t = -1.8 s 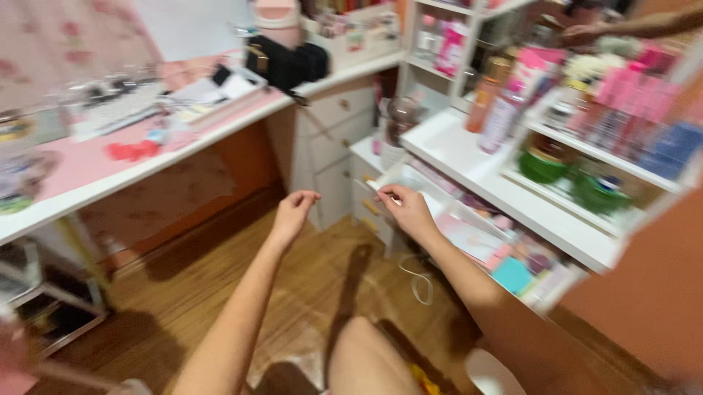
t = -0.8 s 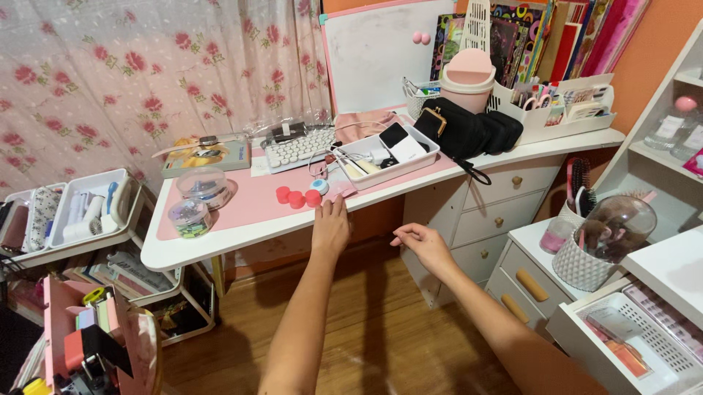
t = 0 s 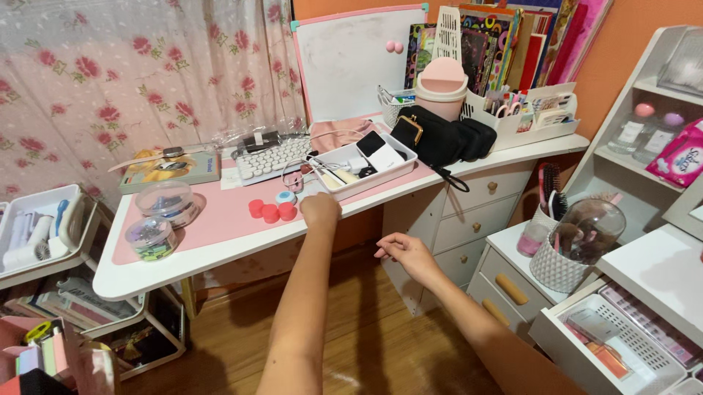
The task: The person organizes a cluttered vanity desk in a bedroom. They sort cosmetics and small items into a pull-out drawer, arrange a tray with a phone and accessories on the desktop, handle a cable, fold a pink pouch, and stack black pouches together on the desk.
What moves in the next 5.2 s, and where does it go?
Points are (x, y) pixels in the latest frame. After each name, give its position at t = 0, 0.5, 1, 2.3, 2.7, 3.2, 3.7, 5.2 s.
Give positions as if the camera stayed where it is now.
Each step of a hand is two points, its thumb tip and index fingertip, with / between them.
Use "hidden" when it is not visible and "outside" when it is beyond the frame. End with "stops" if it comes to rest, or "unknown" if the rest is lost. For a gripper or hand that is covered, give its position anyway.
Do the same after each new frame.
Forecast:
flat pink and white sachet: (314, 189) (311, 190) (293, 199) outside outside outside stops
left hand: (335, 203)/(324, 200) (324, 200)/(325, 200) (275, 197)/(276, 204) (566, 333)/(566, 323) (533, 338)/(539, 328) (547, 352)/(553, 345) (536, 328)/(544, 327) (255, 236)/(261, 229)
right hand: (384, 244)/(378, 247) (386, 237)/(379, 239) (384, 226)/(376, 229) outside outside outside outside (327, 210)/(323, 202)

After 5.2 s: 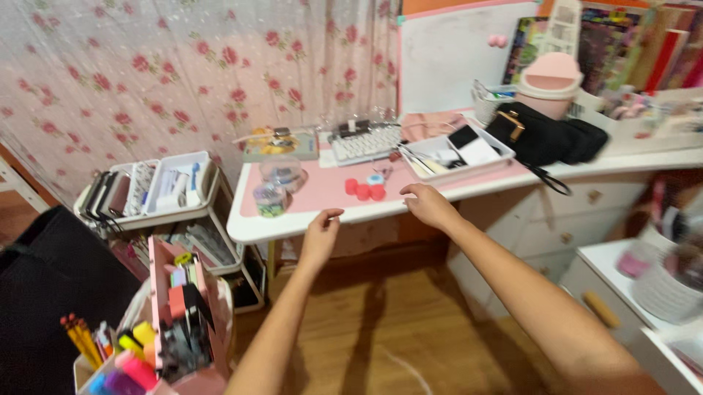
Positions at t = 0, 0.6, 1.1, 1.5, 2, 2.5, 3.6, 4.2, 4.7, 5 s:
small pink rectangular case: hidden hidden (392, 174) (425, 248) (515, 297) (686, 348) outside outside stops
left hand: (339, 214)/(343, 209) (335, 216)/(340, 210) (351, 219)/(354, 211) (406, 253)/(406, 240) (483, 290)/(485, 282) (563, 315)/(562, 309) (546, 326)/(546, 320) (546, 310)/(551, 318) (511, 277)/(519, 288) (444, 250)/(454, 258)
right hand: (405, 199)/(402, 191) (387, 179)/(381, 175) (399, 196)/(405, 180) (433, 262)/(426, 234) (523, 305)/(509, 279) (681, 339)/(689, 331) (670, 391)/(658, 373) outside (693, 317)/(673, 311) (564, 272)/(552, 270)

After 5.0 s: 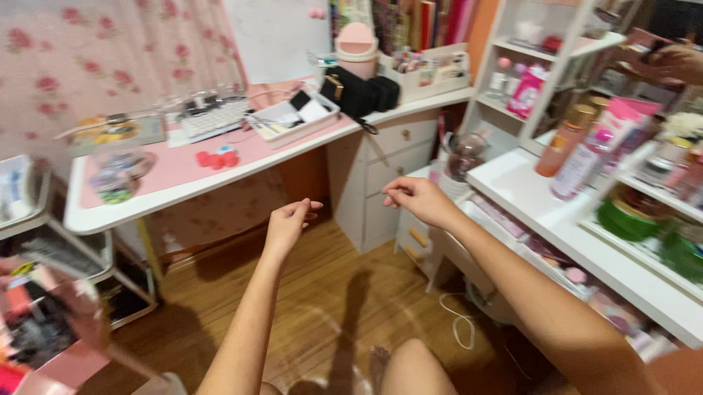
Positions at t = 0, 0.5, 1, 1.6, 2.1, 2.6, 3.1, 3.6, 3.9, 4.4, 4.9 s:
small round coral-red jar: (231, 159) (231, 159) (242, 161) (248, 157) (358, 172) (501, 220) (485, 241) (486, 249) (488, 249) (491, 248) (495, 246)
left hand: (307, 200)/(318, 205) (211, 199)/(220, 195) (194, 205)/(198, 202) (206, 213)/(212, 209) (303, 204)/(309, 203) (427, 241)/(429, 238) (447, 274)/(451, 254) (441, 276)/(446, 258) (438, 274)/(441, 256) (435, 271)/(436, 255) (420, 260)/(421, 250)
right hand: (391, 193)/(386, 194) (270, 180)/(270, 176) (248, 166)/(252, 151) (262, 166)/(263, 150) (363, 184)/(365, 162) (492, 230)/(487, 212) (476, 250)/(475, 242) (481, 252)/(478, 247) (474, 253)/(472, 244) (481, 256)/(476, 251) (498, 248)/(492, 244)

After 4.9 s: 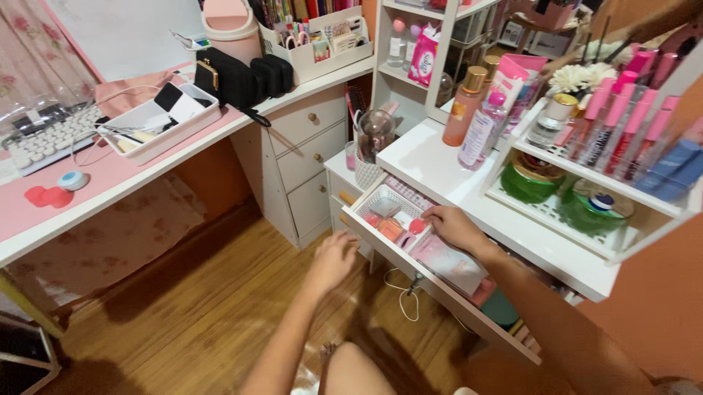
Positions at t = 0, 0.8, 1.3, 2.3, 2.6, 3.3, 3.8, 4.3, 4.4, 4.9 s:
small round coral-red jar: (58, 197) (58, 197) (58, 197) (58, 197) (58, 197) (58, 197) (58, 197) (91, 192) (97, 190) (95, 198)
left hand: (354, 249)/(355, 238) (313, 242)/(314, 235) (317, 247)/(319, 240) (315, 244)/(318, 239) (319, 238)/(322, 233) (248, 215)/(251, 214) (99, 253)/(105, 251) (65, 270)/(73, 266) (59, 277)/(68, 273) (77, 270)/(44, 258)
right hand: (429, 220)/(424, 216) (387, 200)/(386, 204) (382, 198)/(382, 203) (378, 212)/(377, 200) (403, 196)/(397, 191) (343, 177)/(338, 178) (207, 189)/(206, 192) (121, 196)/(128, 174) (113, 198)/(119, 169) (112, 209)/(121, 186)

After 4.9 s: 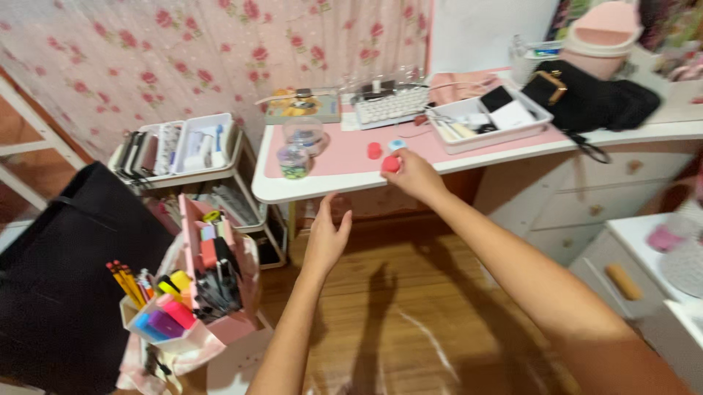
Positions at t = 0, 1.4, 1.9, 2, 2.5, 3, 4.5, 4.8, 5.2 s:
small round coral-red jar: (391, 163) outside outside outside stops
small round coral-red jar: (375, 150) (375, 150) (375, 150) (375, 150) (375, 150) (375, 150) (377, 158) (394, 191) (457, 237)
left hand: (351, 212)/(336, 192) (600, 302)/(593, 271) (585, 297)/(581, 268) (589, 298)/(584, 268) (580, 287)/(576, 282) (496, 248)/(494, 244) (343, 207)/(340, 197) (383, 222)/(367, 200) (451, 246)/(434, 222)
right hand: (383, 175)/(395, 158) (702, 351)/(701, 351) outside/(694, 338) outside outside (668, 289)/(651, 278) (378, 171)/(376, 143) (394, 203)/(389, 172) (451, 243)/(445, 213)

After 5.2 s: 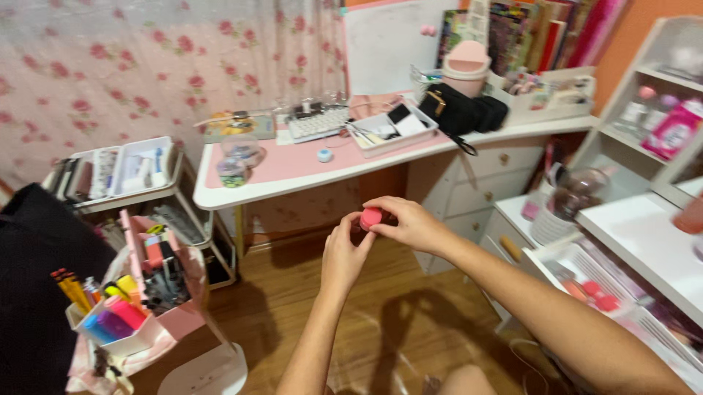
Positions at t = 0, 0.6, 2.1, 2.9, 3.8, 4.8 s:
small round coral-red jar: (370, 218) (524, 250) (573, 310) (573, 310) hidden hidden
left hand: (375, 232)/(361, 215) (468, 264)/(459, 245) (476, 273)/(472, 258) (461, 245)/(458, 242) (298, 212)/(298, 210) (284, 216)/(279, 205)
right hand: (373, 229)/(368, 206) (523, 263)/(525, 242) (595, 305)/(586, 304) (592, 255)/(586, 249) (375, 196)/(372, 192) (330, 172)/(335, 149)

